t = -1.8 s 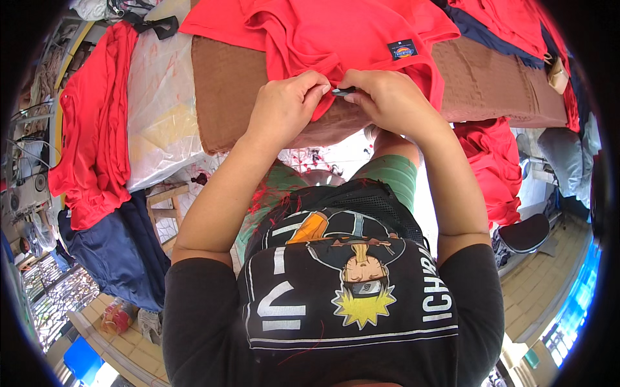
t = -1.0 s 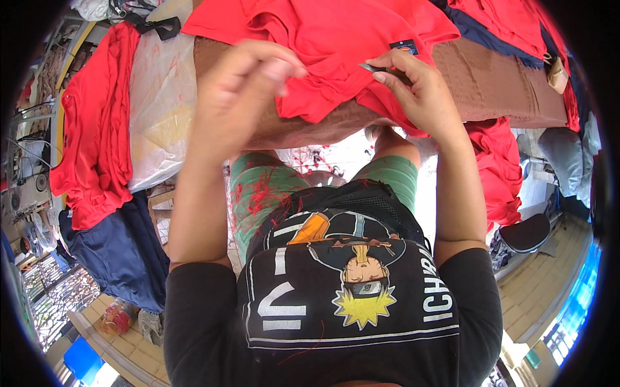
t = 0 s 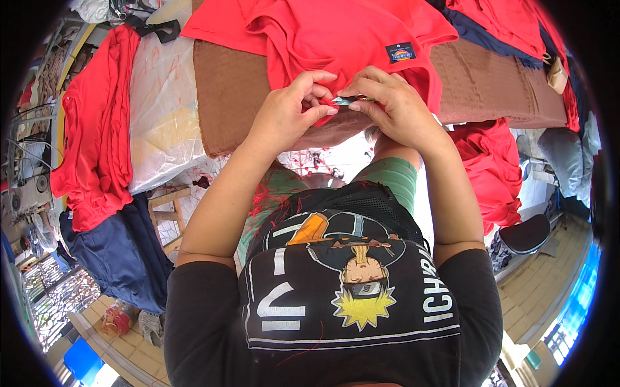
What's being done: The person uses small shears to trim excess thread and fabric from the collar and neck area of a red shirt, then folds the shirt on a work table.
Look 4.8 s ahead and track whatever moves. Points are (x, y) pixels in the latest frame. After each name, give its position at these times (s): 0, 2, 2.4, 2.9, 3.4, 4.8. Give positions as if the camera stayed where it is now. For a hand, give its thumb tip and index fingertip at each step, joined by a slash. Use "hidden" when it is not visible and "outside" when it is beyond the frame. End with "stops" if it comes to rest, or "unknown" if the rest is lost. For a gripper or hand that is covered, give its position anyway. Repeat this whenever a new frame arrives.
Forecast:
red shirt: (339, 41) (330, 33) (332, 33) (335, 31) (334, 27) (326, 17)
small thread snips: (349, 100) (330, 85) (350, 77) (400, 83) (427, 50) (372, 80)
left hand: (332, 112)/(330, 79) (309, 76)/(309, 73) (292, 92)/(277, 98) (322, 112)/(317, 100) (296, 61)/(310, 64) (329, 81)/(338, 72)
right hand: (356, 106)/(348, 93) (334, 91)/(326, 76) (357, 85)/(353, 73) (377, 92)/(382, 55) (395, 52)/(400, 56) (376, 89)/(370, 69)

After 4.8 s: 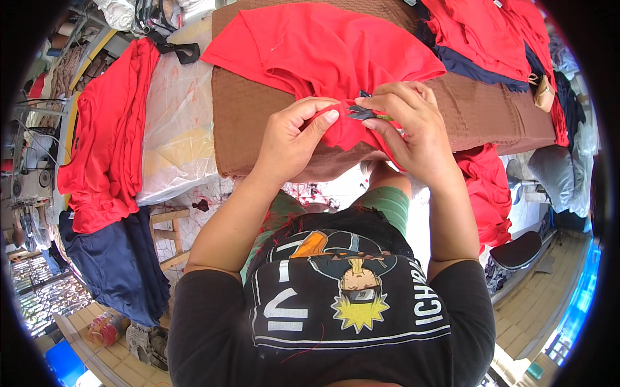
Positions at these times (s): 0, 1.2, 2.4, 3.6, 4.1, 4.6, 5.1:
red shirt: (334, 60) (340, 59) (354, 66) (348, 59) (341, 58) (357, 66) (355, 71)
small thread snips: (368, 114) hidden (461, 109) (440, 118) (416, 105) (461, 129) (437, 103)
left hand: (333, 114)/(341, 107) (291, 50)/(287, 49) (179, 165)/(187, 160) (182, 75)/(183, 75) (169, 124)/(168, 117) (243, 31)/(238, 29) (176, 140)/(177, 123)
right hand: (371, 122)/(367, 104) (447, 126)/(440, 110) (444, 101)/(444, 89) (424, 114)/(424, 101) (395, 102)/(391, 84) (442, 123)/(443, 109) (418, 95)/(417, 88)

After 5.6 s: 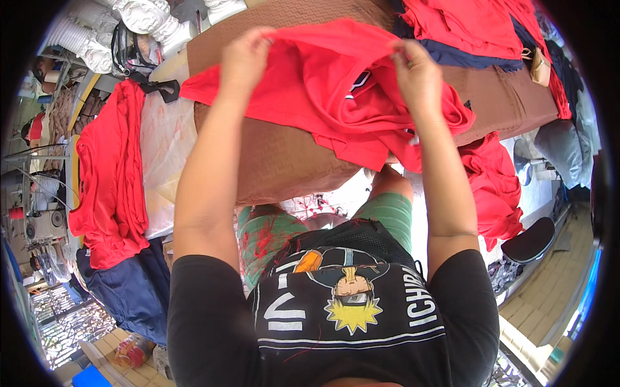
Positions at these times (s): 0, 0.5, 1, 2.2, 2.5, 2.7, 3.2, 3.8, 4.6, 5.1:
red shirt: (334, 82) (321, 111) (328, 106) (334, 107) (328, 111) stops
small thread snips: (414, 110) (405, 113) (365, 150) (354, 140) (359, 139) (376, 142) (363, 157) (359, 143) (349, 164) (346, 156)
left hand: (267, 44)/(270, 33) (234, 148)/(233, 139) (324, 147)/(318, 121) (326, 155)/(325, 149) (260, 208)/(267, 212) (254, 168)/(268, 172) (316, 164)/(334, 142) (335, 159)/(332, 158) (335, 158)/(334, 156) (320, 162)/(322, 154)
right hand: (392, 56)/(392, 46) (376, 106)/(372, 97) (340, 151)/(342, 146) (340, 140)/(342, 134) (344, 139)/(342, 133) (352, 143)/(350, 136) (339, 162)/(342, 153) (349, 156)/(355, 136) (350, 171)/(351, 162) (339, 165)/(342, 154)

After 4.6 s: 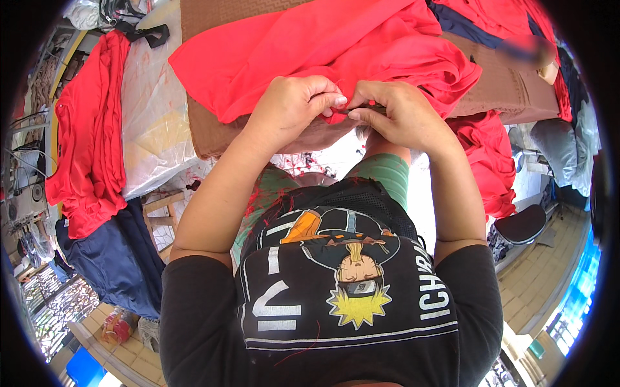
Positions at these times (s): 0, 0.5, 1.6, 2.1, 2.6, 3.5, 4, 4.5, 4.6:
red shirt: (334, 53) (332, 49) (349, 54) (334, 54) (332, 58) (330, 47) (332, 46) stops
small thread snips: (355, 108) (353, 98) (371, 162) (376, 114) (377, 105) (370, 89) (375, 89) (383, 82) (387, 79)
left hand: (339, 101)/(338, 100) (323, 103)/(325, 96) (319, 69)/(324, 26) (328, 116)/(327, 102) (313, 115)/(309, 113) (318, 96)/(316, 81) (318, 84)/(320, 81) (302, 64)/(293, 62) (288, 53)/(278, 54)
right hand: (356, 116)/(357, 107) (345, 107)/(348, 96) (350, 171)/(318, 118) (356, 127)/(351, 120) (345, 117)/(340, 112) (343, 89)/(341, 78) (345, 90)/(349, 81) (350, 76)/(356, 70) (353, 72)/(359, 66)

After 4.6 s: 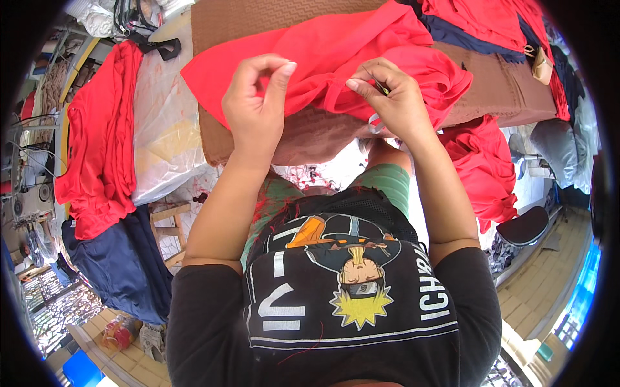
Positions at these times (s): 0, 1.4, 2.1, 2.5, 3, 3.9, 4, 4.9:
small thread snips: (382, 88) (368, 116) (384, 106) (393, 83) (395, 86) (374, 97) (364, 95) (358, 89)
left hand: (292, 66)/(284, 67) (308, 90)/(314, 87) (296, 66)/(292, 52) (311, 86)/(311, 59) (326, 101)/(333, 80) (333, 93)/(327, 69) (333, 94)/(327, 69) (335, 99)/(331, 84)
right hand: (351, 83)/(357, 77) (356, 115)/(353, 101) (363, 113)/(360, 95) (357, 83)/(362, 74) (361, 78)/(362, 59) (365, 112)/(370, 83) (363, 110)/(364, 83) (376, 96)/(363, 76)

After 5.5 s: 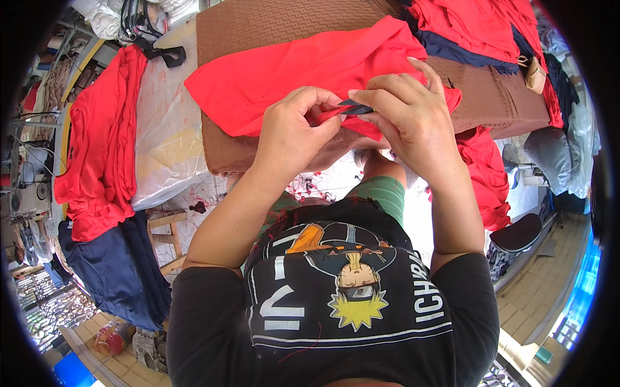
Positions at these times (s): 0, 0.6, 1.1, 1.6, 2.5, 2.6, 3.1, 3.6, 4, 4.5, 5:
red shirt: (327, 70) (343, 73) (311, 77) stops
small thread snips: (358, 108) (451, 332) (479, 281) (448, 90) (446, 80) stops
left hand: (337, 118)/(335, 104) (273, 23)/(273, 27) (103, 91)/(142, 58) (251, 365)/(254, 352) outside outside outside outside outside unknown
right hand: (376, 110)/(365, 99) (441, 333)/(407, 331) (465, 258)/(448, 243) (435, 85)/(441, 73) (345, 379)/(318, 364) outside/(317, 374) outside (420, 328)/(396, 303) (372, 258)/(353, 230) (359, 256)/(337, 226) (381, 173)/(385, 150)

